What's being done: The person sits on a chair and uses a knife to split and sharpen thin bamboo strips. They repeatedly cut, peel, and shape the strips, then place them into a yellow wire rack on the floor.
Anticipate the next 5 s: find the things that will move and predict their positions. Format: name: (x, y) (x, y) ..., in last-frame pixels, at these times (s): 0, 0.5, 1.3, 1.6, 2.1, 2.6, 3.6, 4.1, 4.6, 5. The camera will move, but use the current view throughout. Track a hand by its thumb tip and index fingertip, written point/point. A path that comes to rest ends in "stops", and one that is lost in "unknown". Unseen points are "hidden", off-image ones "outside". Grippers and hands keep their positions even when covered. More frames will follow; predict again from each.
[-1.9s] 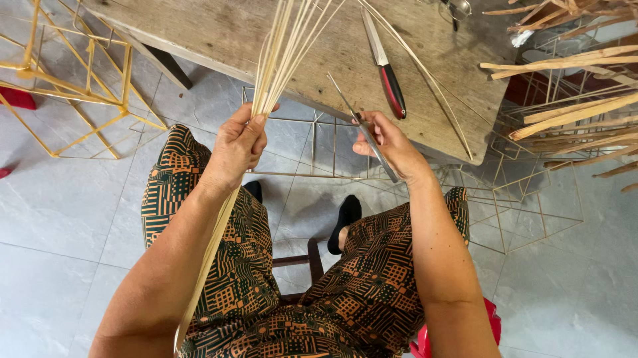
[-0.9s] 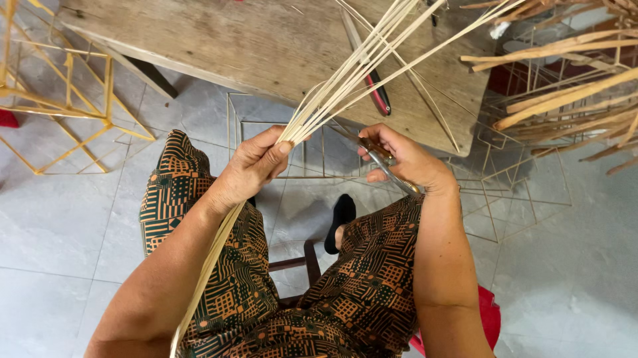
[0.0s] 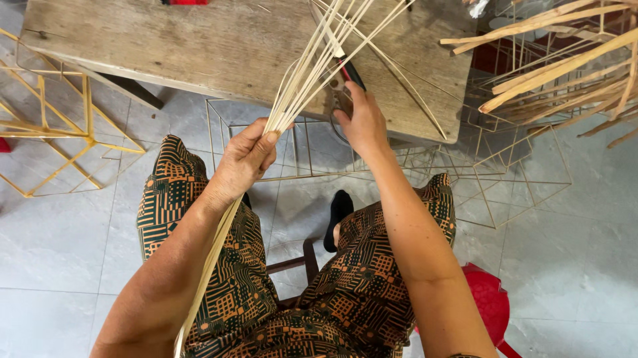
metal scissors: (339, 94) (322, 76) stops
right hand: (338, 114)/(350, 83) (346, 89)/(346, 81) (352, 64)/(353, 42) (348, 61)/(359, 40) (342, 67)/(339, 65) (336, 62)/(347, 23) (335, 60)/(348, 20) (339, 56)/(332, 32) (345, 55)/(338, 59) (340, 58)/(339, 67)

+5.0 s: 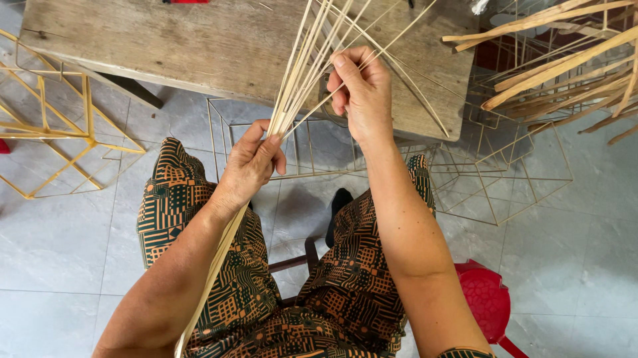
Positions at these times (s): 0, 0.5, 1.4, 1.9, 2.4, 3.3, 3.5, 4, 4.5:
left hand: (277, 134)/(287, 130) (273, 127)/(289, 132) (276, 123)/(290, 130) (278, 123)/(295, 118) (279, 122)/(297, 121) (269, 118)/(292, 131) (267, 117)/(289, 126) (271, 115)/(289, 126) (272, 119)/(290, 128)
right hand: (339, 56)/(339, 65) (354, 70)/(349, 68) (311, 94)/(292, 88) (301, 80)/(299, 51) (302, 76)/(301, 83) (307, 79)/(302, 85) (312, 80)/(306, 87) (310, 81)/(302, 82) (305, 89)/(295, 93)

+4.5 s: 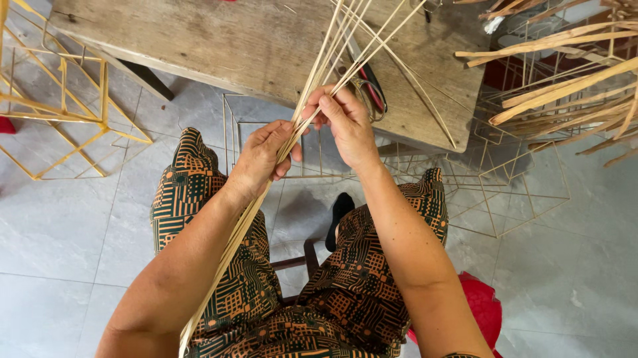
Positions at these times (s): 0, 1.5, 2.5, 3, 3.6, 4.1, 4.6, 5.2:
large bundle of thin bamboo strips: (289, 136) (278, 171) (303, 209) (315, 226) (270, 211) (191, 188) (203, 201) (228, 197)
small bunch of long bamboo strips: hidden (369, 196) (377, 234) (401, 241) (515, 198) (635, 222) (526, 172) (493, 148)
left hand: (289, 124)/(305, 134) (295, 142)/(302, 153) (341, 212)/(328, 203) (356, 228)/(344, 219) (300, 168)/(304, 188) (198, 132)/(215, 158) (211, 160)/(227, 182) (243, 169)/(252, 188)
right hand: (325, 98)/(313, 101) (442, 141)/(434, 124) (386, 176)/(367, 176) (446, 186)/(424, 177) (589, 195)/(578, 195) outside (568, 181)/(557, 179) (521, 162)/(514, 157)

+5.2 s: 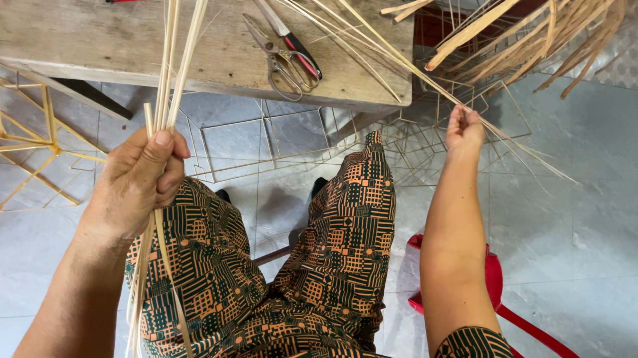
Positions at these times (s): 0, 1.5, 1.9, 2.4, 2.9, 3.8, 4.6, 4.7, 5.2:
large bundle of thin bamboo strips: (157, 164) (190, 163) (203, 159) (209, 158) (214, 166) (221, 166) (222, 160) stops
metal scissors: (276, 58) (303, 91) (259, 120) (260, 118) (259, 121) (265, 124) stops
small bunch of long bamboo strips: (449, 97) (388, 71) stops
left hand: (163, 133)/(183, 155) (205, 125)/(220, 124) (228, 116)/(243, 115) (238, 120)/(254, 125) (239, 122)/(254, 130) (241, 120)/(255, 133) (242, 118)/(258, 131) stops
right hand: (479, 104)/(471, 101) (307, 112)/(308, 87) (272, 142)/(266, 126) (272, 148)/(267, 128) (270, 139)/(269, 131) (266, 143)/(270, 140) (267, 145)/(273, 135) stops

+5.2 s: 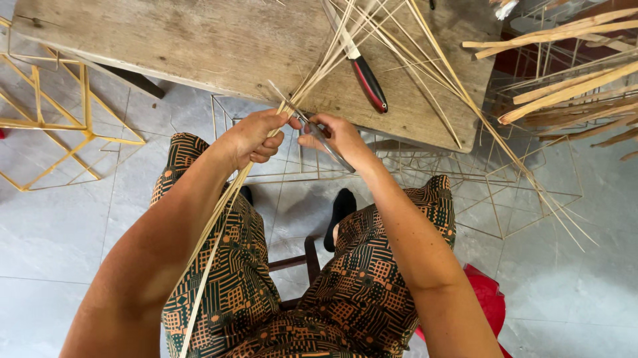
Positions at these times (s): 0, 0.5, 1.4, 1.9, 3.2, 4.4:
large bundle of thin bamboo strips: (255, 154) (255, 157) (252, 176) (241, 186) (164, 265) (145, 274)
metal scissors: (311, 125) (311, 122) (317, 108) (374, 118) (411, 50) (411, 50)
bunch of short bamboo strips: hidden (330, 55) (330, 55) (330, 55) (437, 12) (278, 14)
left hand: (285, 113)/(297, 128) (288, 116)/(298, 129) (311, 120)/(295, 121) (296, 112)/(291, 120) (178, 164)/(208, 179) (159, 175)/(186, 182)
right hand: (299, 143)/(308, 134) (301, 135)/(305, 136) (311, 111)/(311, 125) (355, 125)/(359, 115) (343, 73)/(338, 67) (236, 138)/(229, 122)

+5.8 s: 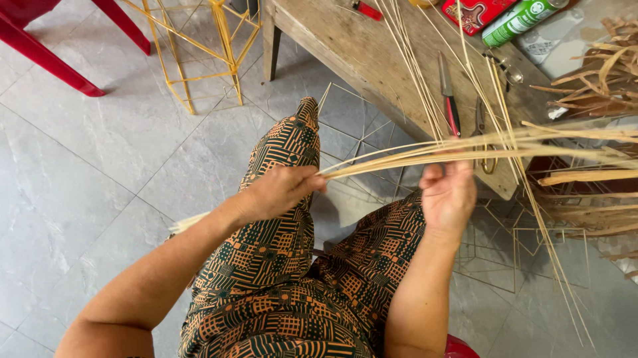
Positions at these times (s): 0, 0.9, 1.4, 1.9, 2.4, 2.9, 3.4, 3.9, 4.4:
large bundle of thin bamboo strips: (384, 162) (447, 179) (455, 182) (451, 174) (464, 170) (478, 181) (449, 178) (398, 126) (393, 85)
yellow wire rack: (194, 30) (194, 30) (184, 22) (178, 34) (193, 46) (225, 45) stops
left hand: (321, 182)/(319, 190) (221, 82)/(212, 63) (228, 71)/(214, 66) (219, 104)/(211, 104) (252, 142)/(247, 135) (249, 149)/(240, 131) (343, 164)/(363, 137) (329, 150)/(335, 152) (383, 88)/(389, 80)
right hand: (472, 173)/(456, 143) (496, 183)/(480, 183) (503, 187)/(487, 186) (496, 177)/(482, 175) (492, 174)/(480, 170) (500, 184)/(486, 180) (461, 173)/(445, 172) (382, 141)/(371, 133) (453, 114)/(457, 105)

